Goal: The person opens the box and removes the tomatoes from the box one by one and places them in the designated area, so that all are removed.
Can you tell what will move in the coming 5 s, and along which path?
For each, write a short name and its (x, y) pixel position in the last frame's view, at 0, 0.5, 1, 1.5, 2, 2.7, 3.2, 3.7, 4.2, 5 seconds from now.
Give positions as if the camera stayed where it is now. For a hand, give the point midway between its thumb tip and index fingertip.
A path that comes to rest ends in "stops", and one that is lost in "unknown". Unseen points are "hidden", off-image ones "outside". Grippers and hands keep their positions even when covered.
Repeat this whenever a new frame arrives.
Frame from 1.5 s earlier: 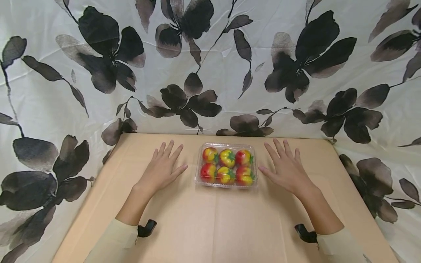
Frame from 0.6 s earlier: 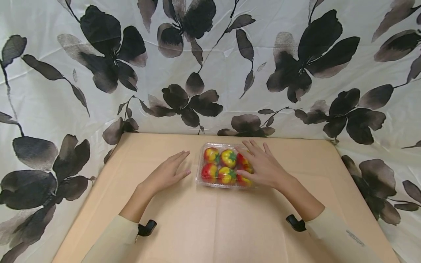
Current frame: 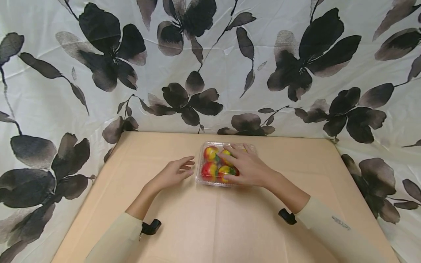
left hand: (192, 165) (192, 172) (194, 175) (195, 177) stops
right hand: (219, 167) (208, 177) (203, 183) (200, 186) (199, 183) stops

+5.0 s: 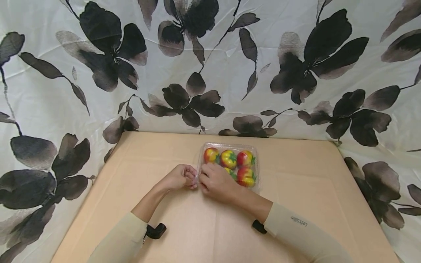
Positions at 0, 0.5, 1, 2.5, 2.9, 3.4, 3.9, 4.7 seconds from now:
left hand: (193, 181) (193, 181) (190, 177) (224, 174) (239, 182) (256, 190) stops
right hand: (200, 182) (201, 185) (209, 186) (263, 179) (265, 186) (262, 190) (259, 191) (259, 194)

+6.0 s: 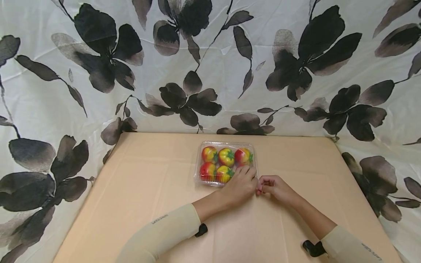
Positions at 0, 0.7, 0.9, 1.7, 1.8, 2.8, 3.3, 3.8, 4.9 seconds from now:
clear plastic clamshell box: (226, 165) (225, 164) (225, 163) (225, 162) (225, 161) (225, 157) stops
left hand: (253, 184) (256, 176) (256, 172) (239, 145) (235, 141) (207, 110) (201, 105) (199, 107) (200, 124)
right hand: (258, 191) (257, 186) (256, 184) (255, 185) (255, 185) (255, 187) (255, 187) (255, 187) (258, 171)

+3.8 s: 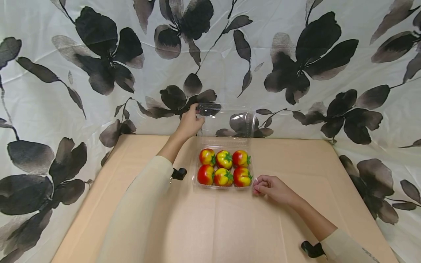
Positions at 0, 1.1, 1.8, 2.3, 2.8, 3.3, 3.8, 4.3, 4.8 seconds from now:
left hand: (199, 110) (200, 127) (192, 153) (190, 164) (192, 171) stops
right hand: (255, 189) (258, 173) (248, 171) (239, 179) (237, 183) (233, 185) (233, 186) (236, 186) (237, 184)

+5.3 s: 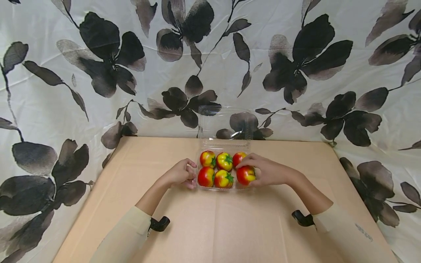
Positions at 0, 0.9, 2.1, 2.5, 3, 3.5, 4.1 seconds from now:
red and yellow tomato: (246, 175) (267, 162) (271, 145) (269, 142) (268, 143) stops
right hand: (242, 179) (265, 164) (269, 145) (267, 141) stops

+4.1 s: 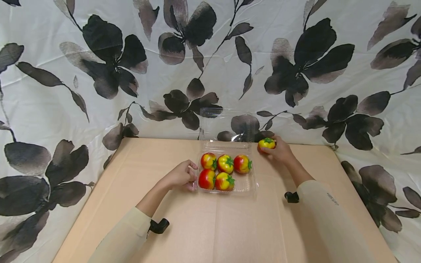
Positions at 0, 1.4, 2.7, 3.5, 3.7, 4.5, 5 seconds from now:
right hand: (267, 143) (265, 145) (266, 147) (242, 162) stops

